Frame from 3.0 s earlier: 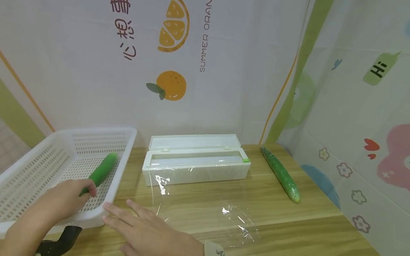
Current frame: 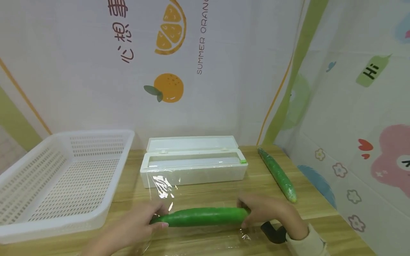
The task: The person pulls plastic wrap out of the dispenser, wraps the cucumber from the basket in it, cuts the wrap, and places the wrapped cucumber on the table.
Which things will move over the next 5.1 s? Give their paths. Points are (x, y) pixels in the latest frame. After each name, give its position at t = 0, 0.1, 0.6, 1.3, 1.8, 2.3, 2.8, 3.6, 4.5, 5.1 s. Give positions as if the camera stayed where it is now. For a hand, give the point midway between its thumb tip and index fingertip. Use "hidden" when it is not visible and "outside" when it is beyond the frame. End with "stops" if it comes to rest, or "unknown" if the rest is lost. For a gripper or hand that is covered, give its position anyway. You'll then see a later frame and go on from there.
green cucumber: (201, 217) (200, 219) (199, 229) (201, 232) (199, 231) (200, 231) (200, 228) (199, 223) (200, 219) (201, 219)
clear plastic wrap sheet: (197, 202) (197, 202) (197, 202) (196, 210) (196, 210) (196, 210) (196, 207) (197, 201) stops
left hand: (165, 224) (165, 225) (158, 239) (157, 241) (157, 240) (163, 236) (169, 244) (167, 229) (161, 220) (165, 230)
right hand: (237, 220) (237, 221) (236, 231) (230, 230) (216, 248) (218, 246) (218, 234) (224, 225) (232, 210) (235, 204)

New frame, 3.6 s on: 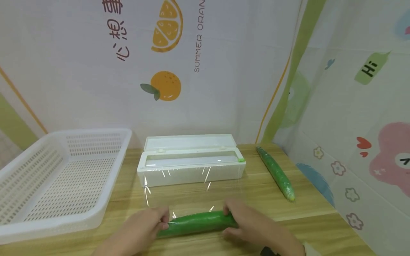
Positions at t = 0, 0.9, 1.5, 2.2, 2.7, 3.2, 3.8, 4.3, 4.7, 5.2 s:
green cucumber: (197, 223) (198, 219) (199, 218) (196, 218) (195, 216) (195, 212) (194, 207) (194, 204) (194, 202) (193, 201)
clear plastic wrap sheet: (193, 201) (194, 199) (194, 198) (193, 197) (193, 197) (192, 194) (192, 191) (192, 189) stops
left hand: (164, 228) (158, 219) (162, 229) (162, 228) (163, 226) (163, 219) (157, 211) (159, 202) (160, 203) (157, 205)
right hand: (221, 224) (229, 209) (233, 203) (228, 216) (225, 218) (224, 213) (221, 207) (221, 205) (220, 200) (218, 197)

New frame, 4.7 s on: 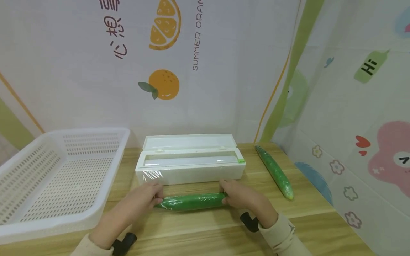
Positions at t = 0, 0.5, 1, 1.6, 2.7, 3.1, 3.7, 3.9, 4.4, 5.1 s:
green cucumber: (193, 202) (192, 201) (192, 197) (192, 193) stops
left hand: (158, 203) (156, 204) (157, 200) (157, 195) (154, 194) (155, 193) (206, 178) (223, 171) (238, 168) (233, 167)
right hand: (219, 199) (217, 196) (217, 196) (216, 192) (217, 187) (232, 172) (236, 169) stops

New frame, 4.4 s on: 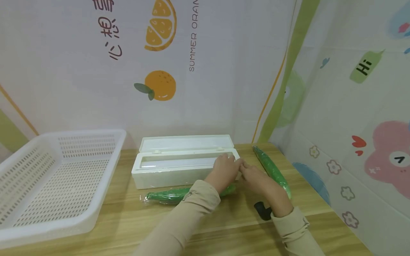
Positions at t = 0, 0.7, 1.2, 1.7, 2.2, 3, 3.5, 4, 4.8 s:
left hand: (236, 168) (230, 168) (221, 167) (191, 168) (183, 168) (141, 172) (132, 171) (146, 177) (164, 194)
right hand: (236, 171) (235, 170) (235, 173) (235, 174) (235, 173) (235, 173) (235, 174) (236, 173) (215, 192)

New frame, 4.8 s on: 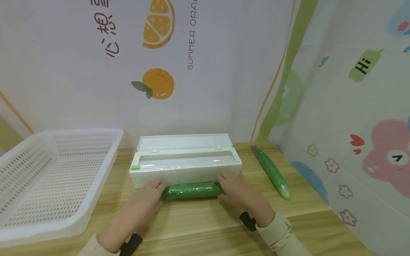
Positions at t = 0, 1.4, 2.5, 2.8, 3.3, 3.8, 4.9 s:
green cucumber: (191, 191) (189, 204) (189, 198) (189, 196) (190, 193) (191, 194) (195, 173)
clear plastic wrap sheet: (191, 186) (189, 199) (189, 197) (189, 196) (190, 193) (191, 194) (195, 173)
left hand: (162, 193) (160, 211) (158, 202) (159, 203) (159, 197) (159, 194) (155, 171)
right hand: (214, 191) (216, 202) (215, 196) (216, 196) (214, 194) (213, 190) (222, 168)

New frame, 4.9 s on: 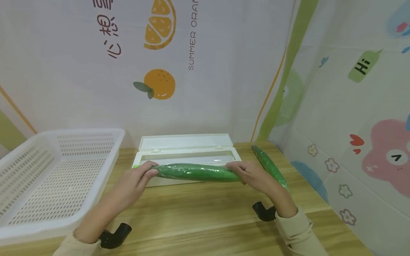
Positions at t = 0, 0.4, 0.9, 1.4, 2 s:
green cucumber: (195, 172) (196, 173) (199, 173) (200, 169) (249, 141)
clear plastic wrap sheet: (195, 172) (196, 173) (199, 173) (200, 169) (249, 141)
left hand: (156, 171) (149, 173) (154, 162) (152, 159) (159, 173)
right hand: (223, 168) (219, 181) (225, 182) (228, 177) (258, 160)

